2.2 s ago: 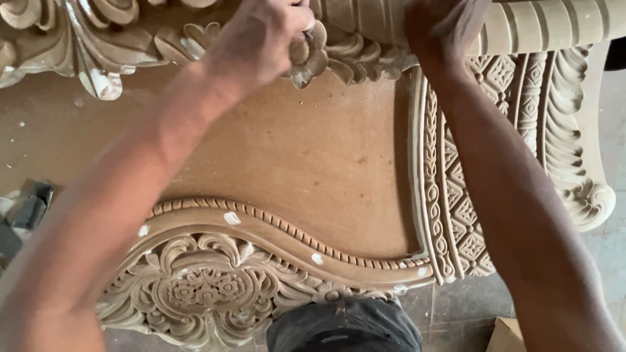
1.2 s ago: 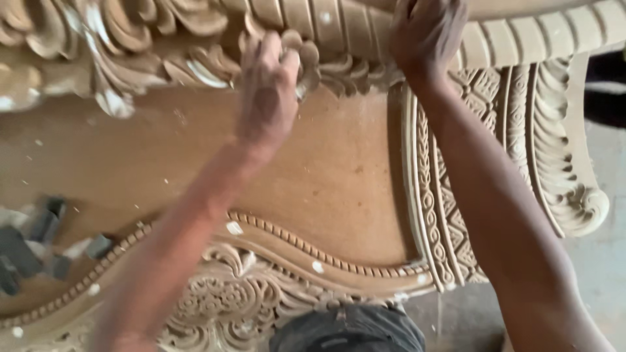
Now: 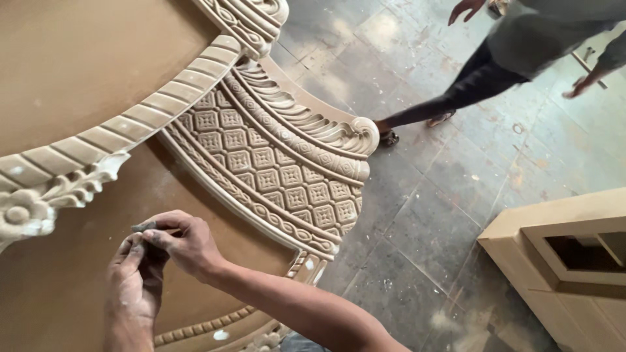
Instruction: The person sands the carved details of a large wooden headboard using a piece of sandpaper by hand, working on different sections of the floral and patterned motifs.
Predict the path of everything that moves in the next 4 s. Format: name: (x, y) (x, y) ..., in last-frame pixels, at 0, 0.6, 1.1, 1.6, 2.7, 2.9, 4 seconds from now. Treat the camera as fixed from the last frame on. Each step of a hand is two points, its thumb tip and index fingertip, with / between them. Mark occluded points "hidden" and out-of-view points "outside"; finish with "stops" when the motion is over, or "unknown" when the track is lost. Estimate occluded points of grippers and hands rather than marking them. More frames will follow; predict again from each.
small folded gray sandpaper piece: (149, 240) (84, 232) (57, 182) (35, 205) (23, 180) (21, 174) (114, 289)
left hand: (137, 238)/(143, 230) (20, 203)/(19, 199) outside outside outside outside (45, 221)/(14, 200)
right hand: (148, 230)/(142, 224) (69, 233)/(62, 225) (60, 187)/(51, 178) (38, 213)/(41, 208) outside (19, 197)/(15, 188) (116, 298)/(110, 288)

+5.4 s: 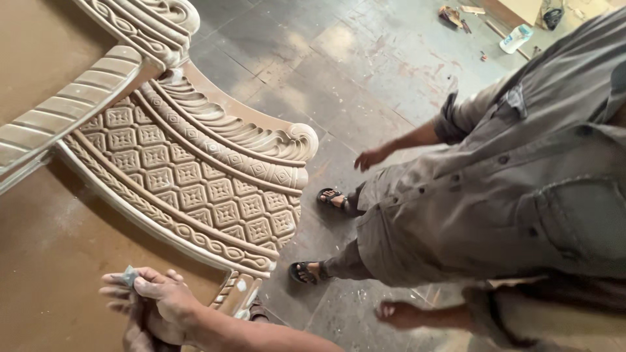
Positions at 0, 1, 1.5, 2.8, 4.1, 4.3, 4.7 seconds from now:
small folded gray sandpaper piece: (129, 278) (119, 274) (90, 284) (98, 307) outside outside outside
left hand: (142, 274)/(155, 256) (89, 326)/(109, 304) (90, 308)/(82, 295) (90, 321)/(90, 311) outside outside outside
right hand: (138, 279)/(121, 276) (133, 272)/(120, 272) (110, 277)/(101, 279) (103, 314)/(106, 311) outside outside outside

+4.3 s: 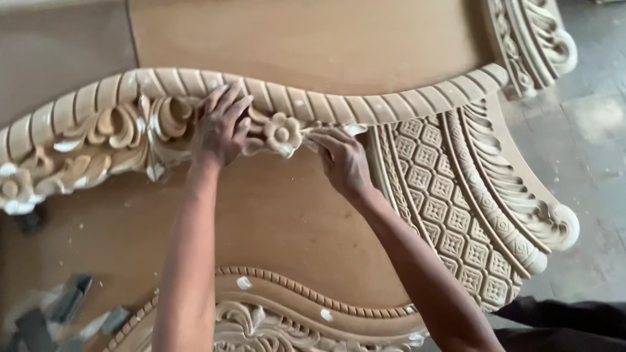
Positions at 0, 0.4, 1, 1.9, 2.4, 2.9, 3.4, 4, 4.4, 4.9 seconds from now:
small folded gray sandpaper piece: (307, 136) (291, 137) (284, 148) (268, 148) hidden hidden hidden (302, 151) (296, 146) (281, 152)
right hand: (317, 143)/(311, 136) (299, 151)/(289, 139) (295, 160)/(281, 148) (278, 149)/(267, 140) (276, 147)/(263, 134) (281, 153)/(268, 143) (292, 148)/(272, 139) (319, 159)/(301, 154) (300, 149)/(285, 151) (305, 155)/(286, 152)

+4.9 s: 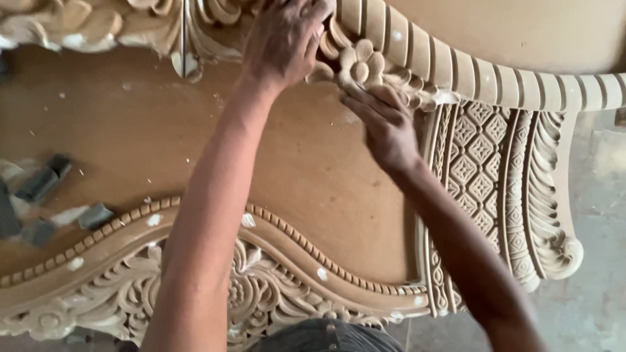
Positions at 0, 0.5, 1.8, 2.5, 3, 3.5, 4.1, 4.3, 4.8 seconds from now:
small folded gray sandpaper piece: (345, 95) (348, 84) (374, 73) (378, 62) (358, 36) (366, 49) (391, 44) (363, 53) (360, 96)
right hand: (373, 109)/(353, 97) (376, 103)/(357, 87) (388, 89)/(371, 79) (395, 94)/(375, 69) (375, 68)/(360, 47) (379, 75)/(358, 58) (408, 71)/(388, 77) (378, 79)/(362, 63) (385, 95)/(360, 88)

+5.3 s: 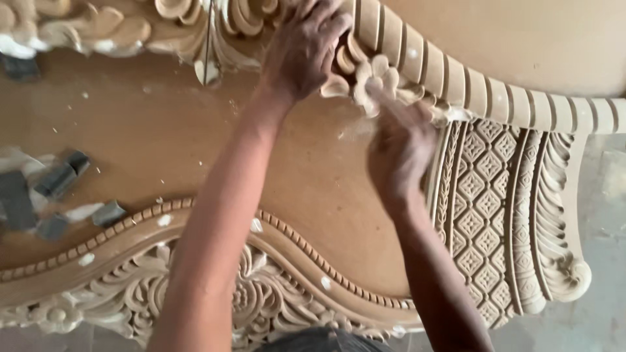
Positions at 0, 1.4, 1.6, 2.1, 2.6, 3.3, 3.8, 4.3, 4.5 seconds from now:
small folded gray sandpaper piece: (373, 86) (365, 55) (360, 41) (353, 44) (374, 60) (367, 58) stops
left hand: (329, 41)/(342, 22) (357, 60)/(338, 6) (347, 42)/(341, 7) (331, 36)/(339, 10) (326, 34)/(337, 11) (342, 40)/(345, 47) (362, 45)/(346, 59) (368, 39)/(357, 49) (352, 42)/(333, 58)
right hand: (382, 108)/(365, 82) (367, 54)/(359, 45) (370, 44)/(363, 33) (364, 42)/(356, 35) (383, 53)/(376, 40) (478, 44)/(478, 30) (478, 50)/(482, 32) (477, 50)/(483, 31) (478, 53)/(481, 41)

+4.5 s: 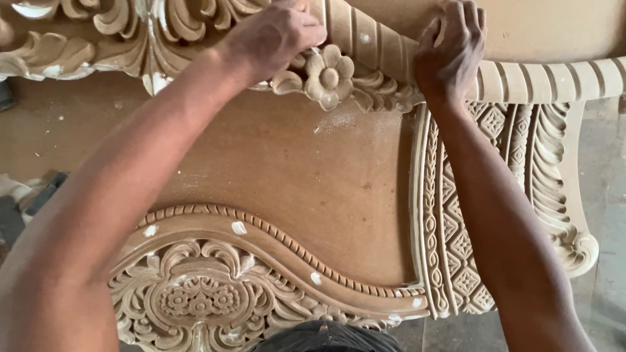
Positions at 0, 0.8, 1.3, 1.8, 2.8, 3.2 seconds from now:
small folded gray sandpaper piece: (319, 44) (321, 48) (324, 41) (324, 32) (314, 54) (311, 34)
left hand: (306, 33)/(287, 52) (321, 29)/(307, 52) (313, 32)/(317, 40) (320, 29)/(320, 29) (299, 25)/(305, 51) (301, 17)/(291, 40)

